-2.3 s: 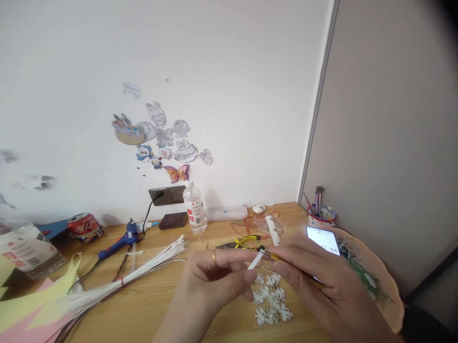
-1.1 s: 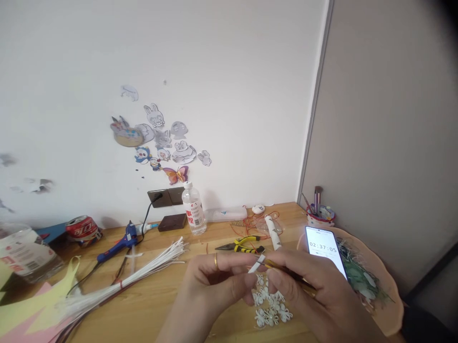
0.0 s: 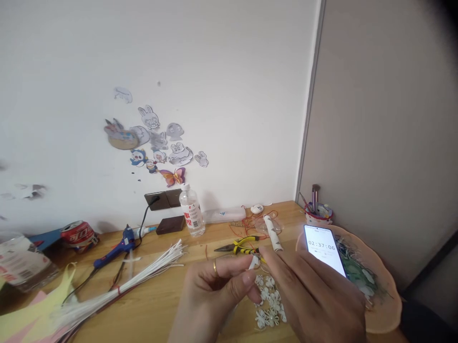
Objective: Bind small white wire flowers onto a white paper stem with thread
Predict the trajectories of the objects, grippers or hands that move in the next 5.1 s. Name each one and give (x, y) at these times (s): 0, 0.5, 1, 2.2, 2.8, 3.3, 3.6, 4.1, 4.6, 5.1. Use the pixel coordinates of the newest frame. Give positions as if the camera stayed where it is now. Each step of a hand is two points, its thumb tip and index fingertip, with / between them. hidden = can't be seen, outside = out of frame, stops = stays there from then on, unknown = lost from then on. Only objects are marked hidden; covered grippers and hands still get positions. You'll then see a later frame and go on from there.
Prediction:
white coiled wire flower piece: (254, 262) (252, 264) (250, 265) (248, 263) (245, 264) (242, 265) (238, 259) (238, 261) (244, 268) (240, 261)
yellow tweezers: (266, 262) (268, 266) (267, 267) hidden (255, 272) (264, 281) (261, 275) (262, 277) (268, 287) (277, 305)
left hand: (256, 272)/(256, 259) (257, 269)/(256, 264) (252, 269)/(253, 253) (255, 269)/(254, 269) (249, 264)/(249, 269) (245, 266)/(246, 274) (244, 264)/(242, 263) (242, 264)/(243, 269) (244, 271)/(246, 269) (238, 264)/(241, 258)
right hand: (276, 272)/(265, 250) (270, 268)/(251, 260) (272, 274)/(257, 262) (270, 272)/(260, 253) (262, 272)/(247, 260) (263, 273)/(259, 306) (260, 266)/(270, 299) (254, 275)/(261, 292) (265, 283)/(264, 299) (263, 278)/(264, 313)

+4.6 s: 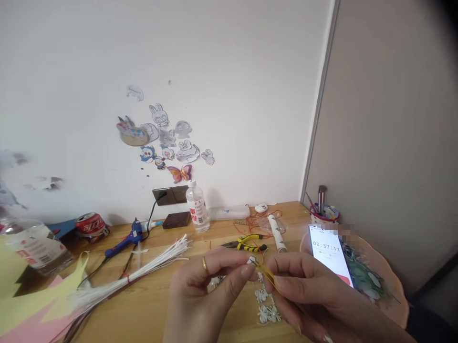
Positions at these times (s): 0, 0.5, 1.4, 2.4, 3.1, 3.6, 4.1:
yellow tweezers: (274, 280) (283, 297) (278, 276) (273, 270) (274, 269) (272, 264) (273, 264)
left hand: (251, 264)/(253, 262) (245, 258)/(249, 251) (245, 261)/(252, 257) (250, 259)/(249, 261) (252, 258)/(252, 255) (253, 262)/(251, 263) (256, 267)/(253, 267)
right hand: (272, 276)/(270, 292) (269, 271)/(270, 304) (271, 271)/(271, 280) (268, 271)/(258, 261) (260, 266)/(272, 298) (276, 267)/(262, 245) (283, 263)/(268, 242)

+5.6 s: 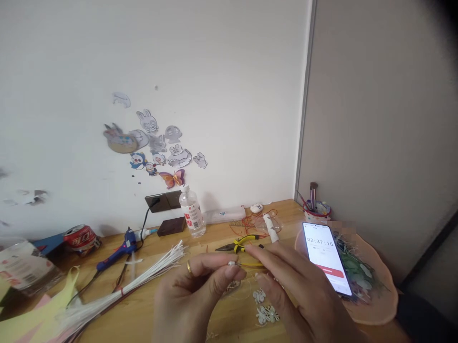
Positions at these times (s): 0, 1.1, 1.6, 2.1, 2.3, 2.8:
yellow tweezers: (256, 266) (263, 270) (270, 273) (264, 268) (265, 269) (270, 272)
right hand: (265, 276)/(248, 251) (264, 263)/(271, 296) (258, 277)/(260, 276) (266, 269)/(254, 258) (266, 276)/(253, 254) (267, 272)/(262, 271)

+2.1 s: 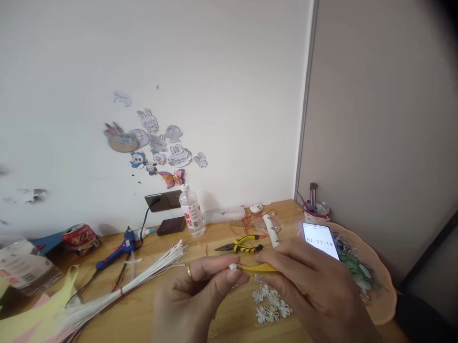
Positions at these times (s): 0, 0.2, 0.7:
right hand: (267, 268)/(255, 257) (267, 276)/(254, 254) (268, 272)/(262, 270)

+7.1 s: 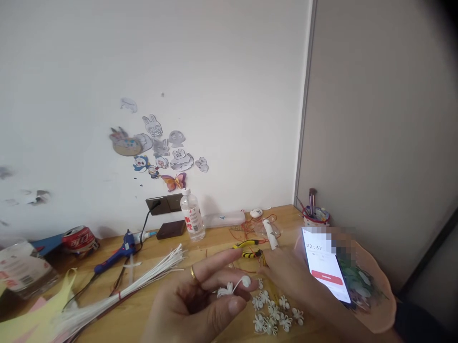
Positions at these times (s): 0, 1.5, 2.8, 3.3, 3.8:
white coiled wire flower piece: (237, 285) (262, 313) (232, 300) outside outside
yellow tweezers: hidden (253, 278) (253, 280) (263, 280) (267, 336)
left hand: (247, 289)/(237, 250) (263, 306)/(257, 299) (235, 297)/(235, 289) outside outside/(236, 342)
right hand: (263, 262)/(268, 268) (264, 334)/(272, 314) (257, 284)/(258, 282) (260, 283)/(257, 280) (272, 338)/(265, 342)

